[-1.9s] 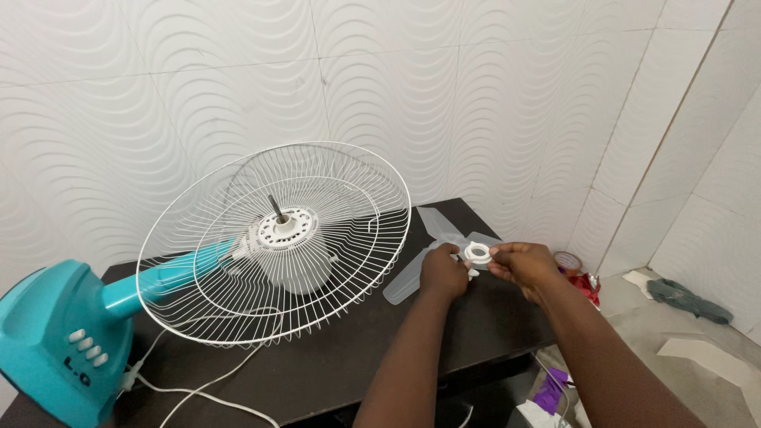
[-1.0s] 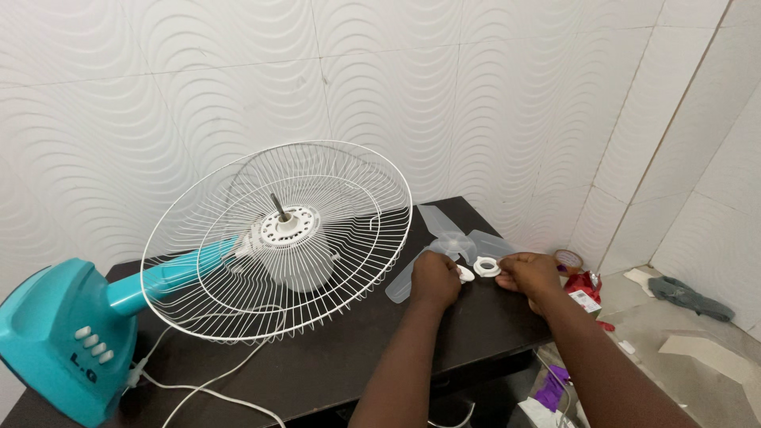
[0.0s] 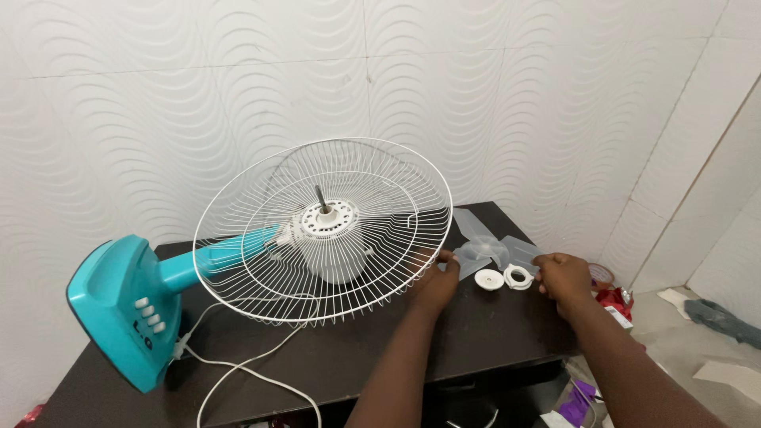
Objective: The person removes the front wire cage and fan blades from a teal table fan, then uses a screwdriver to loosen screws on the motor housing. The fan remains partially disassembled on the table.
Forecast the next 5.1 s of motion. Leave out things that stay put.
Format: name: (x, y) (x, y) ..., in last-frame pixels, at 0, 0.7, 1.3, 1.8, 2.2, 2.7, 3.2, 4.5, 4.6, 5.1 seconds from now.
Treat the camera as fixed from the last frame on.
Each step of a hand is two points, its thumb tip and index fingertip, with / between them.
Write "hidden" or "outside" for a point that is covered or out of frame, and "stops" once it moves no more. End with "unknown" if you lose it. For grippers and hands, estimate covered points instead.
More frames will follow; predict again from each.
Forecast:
left hand: (455, 260)/(449, 259) (464, 149)/(452, 143) (274, 190)/(266, 187) (252, 214)/(250, 205) (225, 223)/(223, 212) (208, 234)/(205, 216) (209, 238)/(195, 217) (191, 228)/(180, 220) stops
right hand: (536, 260)/(534, 265) (472, 160)/(467, 164) (342, 183)/(347, 186) (346, 216)/(355, 200) (346, 213)/(353, 199) (356, 208)/(361, 197) (357, 207)/(363, 201) (354, 205)/(362, 200) (355, 207)/(362, 200) (406, 171)/(414, 157)

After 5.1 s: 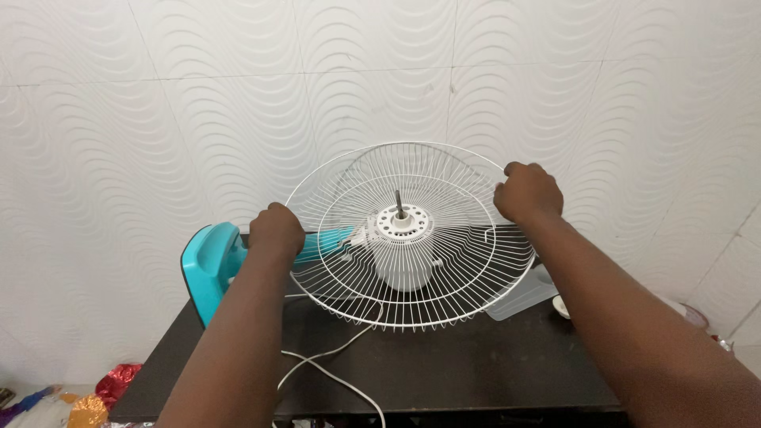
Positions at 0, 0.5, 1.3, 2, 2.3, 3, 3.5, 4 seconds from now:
white wire fan cage: (402, 222) (403, 222) (404, 219) (404, 221) (404, 218) (405, 199) (428, 181) (479, 167)
left hand: (290, 231)/(278, 222) (290, 228)/(277, 220) (287, 226)/(284, 224) (290, 224)/(284, 221) (290, 223)/(285, 220) (285, 200)/(281, 200) (302, 182)/(301, 180) (351, 157)/(344, 162)
right hand: (501, 187)/(510, 173) (520, 197)/(511, 175) (523, 197)/(513, 176) (520, 189)/(511, 171) (520, 182)/(511, 167) (523, 164)/(517, 148) (553, 147)/(547, 131) (625, 149)/(611, 122)

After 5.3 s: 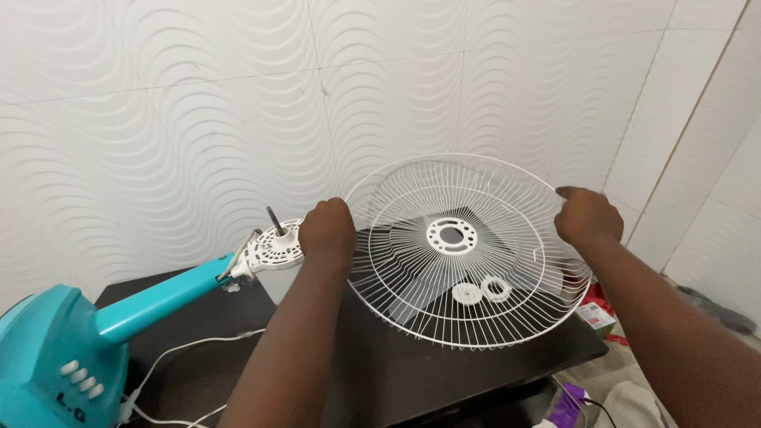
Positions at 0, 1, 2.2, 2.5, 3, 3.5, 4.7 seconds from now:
white wire fan cage: (452, 235) (452, 256) stops
teal table fan body with white motor: (143, 309) (143, 309) (143, 309) (143, 309) (143, 309) (90, 329) (108, 305)
left hand: (338, 219)/(338, 221) (388, 276)/(386, 268) (394, 265)/(383, 263) (381, 252)/(374, 255) (327, 249)/(317, 258) (233, 256)/(211, 243) (240, 255)/(229, 248)
right hand: (567, 209)/(559, 191) (562, 222)/(554, 203) (475, 249)/(488, 228) (439, 232)/(450, 218) (347, 225)/(355, 215) (268, 244)/(289, 215) (274, 250)/(293, 217)

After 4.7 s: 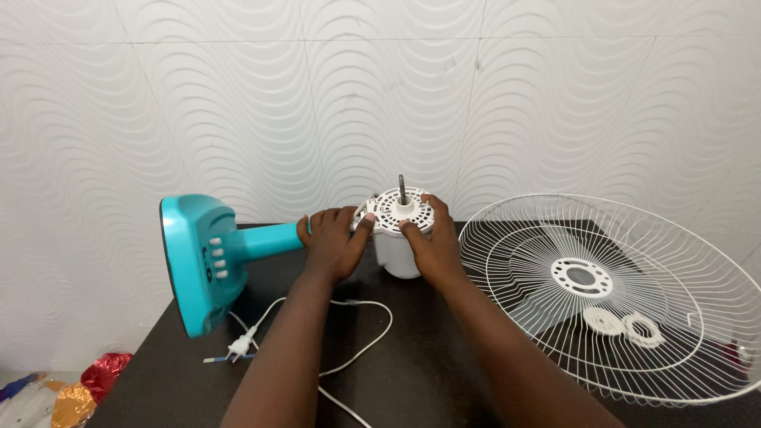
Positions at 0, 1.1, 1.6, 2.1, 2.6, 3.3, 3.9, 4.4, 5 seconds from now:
left hand: (370, 221)/(357, 212) (369, 225)/(356, 218) (369, 229)/(353, 218) (373, 239)/(353, 224) (373, 242)/(350, 225) (371, 242)/(348, 219) (359, 266)/(339, 230) (304, 268)/(301, 246) (216, 324)/(219, 311)
right hand: (405, 224)/(426, 195) (400, 235)/(422, 202) (398, 238)/(420, 204) (402, 251)/(420, 205) (398, 251)/(418, 205) (399, 254)/(418, 206) (418, 251)/(423, 214) (418, 235)/(425, 216) (399, 230)/(414, 217)

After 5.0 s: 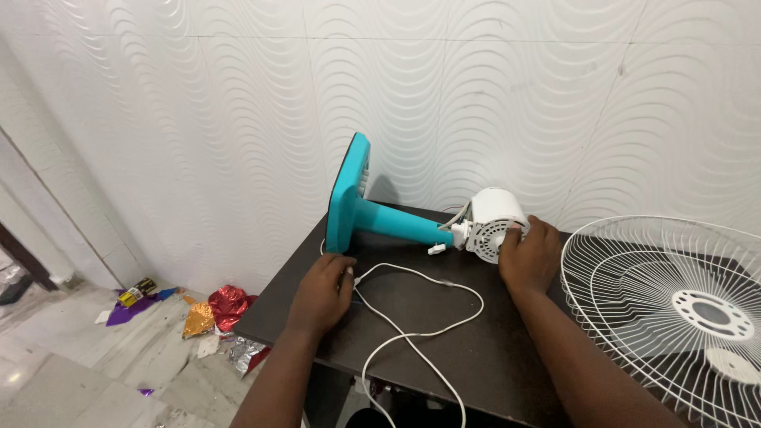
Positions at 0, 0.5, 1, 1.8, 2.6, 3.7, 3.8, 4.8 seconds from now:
thin blue metal blade tool: (350, 303) (350, 303) (350, 303) (346, 298) (340, 294) (346, 310) (346, 313) (343, 325)
left hand: (349, 272)/(352, 262) (325, 279)/(327, 273) (331, 286)/(335, 282) (323, 284)/(324, 278) (324, 291)/(320, 287) (332, 310)/(325, 307) (334, 310)/(326, 309) (337, 313)/(329, 313)
right hand: (514, 227)/(531, 217) (426, 239)/(432, 222) (352, 293)/(351, 280) (358, 302)/(357, 295) (357, 298)/(358, 294) (361, 317)/(361, 310) (359, 318)/(360, 310) (342, 362)/(359, 341)

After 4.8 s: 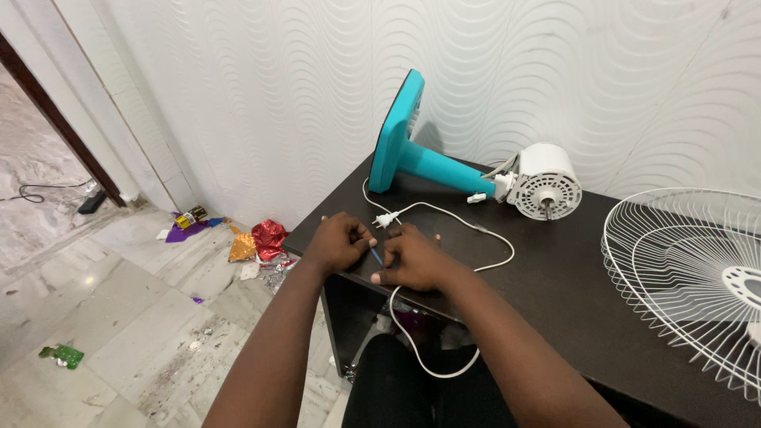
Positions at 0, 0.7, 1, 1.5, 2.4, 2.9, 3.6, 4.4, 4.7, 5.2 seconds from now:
thin blue metal blade tool: (377, 256) (371, 272) (369, 279) (372, 278) (405, 237) (488, 198) (576, 195) (576, 204) stops
left hand: (372, 245)/(364, 244) (375, 261)/(368, 251) (374, 267)/(371, 256) (377, 268)/(370, 259) (385, 221)/(388, 223) (486, 211)/(486, 213) (572, 200)/(566, 212) (575, 202)/(572, 208) stops
right hand: (375, 285)/(391, 271) (379, 291)/(379, 276) (380, 287)/(378, 271) (380, 284)/(385, 281) (414, 252)/(421, 253) (486, 226)/(485, 225) (567, 209)/(555, 222) (583, 216)/(574, 232) stops

